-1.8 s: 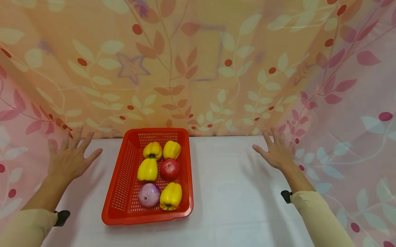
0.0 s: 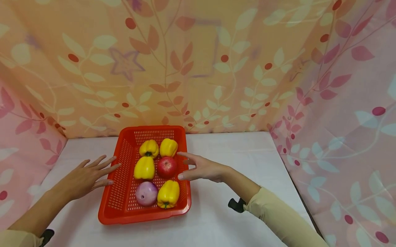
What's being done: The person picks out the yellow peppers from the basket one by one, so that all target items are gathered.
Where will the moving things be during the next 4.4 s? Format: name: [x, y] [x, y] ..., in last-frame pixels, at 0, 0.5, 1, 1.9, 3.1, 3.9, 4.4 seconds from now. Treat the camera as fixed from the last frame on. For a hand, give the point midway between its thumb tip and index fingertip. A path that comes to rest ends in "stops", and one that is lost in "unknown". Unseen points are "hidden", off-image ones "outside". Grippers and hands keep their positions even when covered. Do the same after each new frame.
yellow bell pepper: [168, 194] [168, 194] [168, 194] [171, 195] [165, 196] [164, 186] [169, 156]
right hand: [176, 165] [165, 173] [160, 180] [158, 183] [157, 193] [157, 181] [166, 148]

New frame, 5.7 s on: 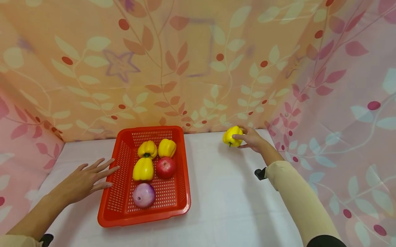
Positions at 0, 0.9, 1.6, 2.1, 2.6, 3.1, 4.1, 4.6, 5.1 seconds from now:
yellow bell pepper: [233, 137] [236, 147] stops
right hand: [234, 131] [239, 141] [238, 140] [238, 134] [220, 124] [195, 121] [165, 134] [162, 138] [162, 139]

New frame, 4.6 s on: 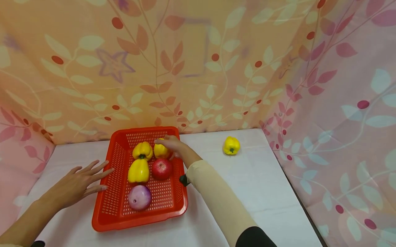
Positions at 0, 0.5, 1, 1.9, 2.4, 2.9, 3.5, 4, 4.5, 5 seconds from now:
yellow bell pepper: [161, 149] [161, 148] [160, 147] [161, 142] [171, 133] [198, 130] [211, 141] [210, 144] stops
right hand: [158, 139] [158, 140] [159, 143] [160, 136] [170, 127] [198, 124] [211, 136] [211, 140] stops

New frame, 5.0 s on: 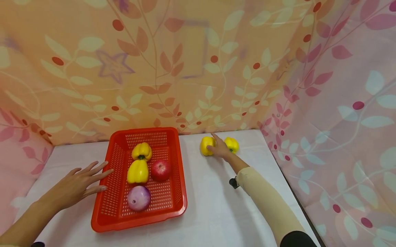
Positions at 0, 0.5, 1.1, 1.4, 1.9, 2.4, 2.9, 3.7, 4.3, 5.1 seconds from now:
yellow bell pepper: [137, 172] [137, 172] [137, 172] [137, 172] [137, 172] [137, 172] [135, 173] [134, 175] [134, 167] [163, 156]
right hand: [208, 140] [192, 126] [162, 135] [148, 143] [137, 155] [134, 161] [131, 169] [130, 171] [130, 164] [160, 154]

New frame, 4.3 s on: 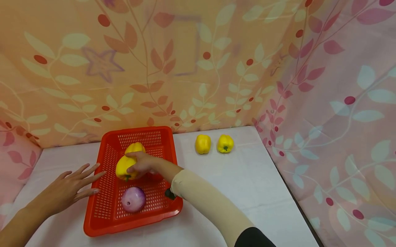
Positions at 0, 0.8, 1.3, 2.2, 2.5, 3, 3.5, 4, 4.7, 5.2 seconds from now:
yellow bell pepper: [127, 168] [157, 157] [194, 146] [224, 157] [228, 161] stops
right hand: [123, 165] [154, 154] [192, 144] [224, 154] [228, 158] [230, 161] [229, 157] [218, 136] [180, 128] [163, 131]

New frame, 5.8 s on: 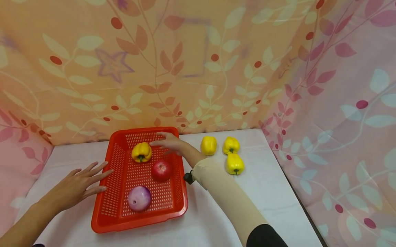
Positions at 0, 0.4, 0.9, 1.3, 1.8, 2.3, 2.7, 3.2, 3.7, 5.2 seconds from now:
yellow bell pepper: [142, 152] [142, 152] [141, 153] [140, 153] [140, 153] [140, 153] [138, 148] [147, 141] [175, 139] [209, 166]
right hand: [151, 139] [145, 144] [141, 147] [137, 149] [138, 147] [138, 148] [136, 143] [147, 137] [176, 135] [211, 163]

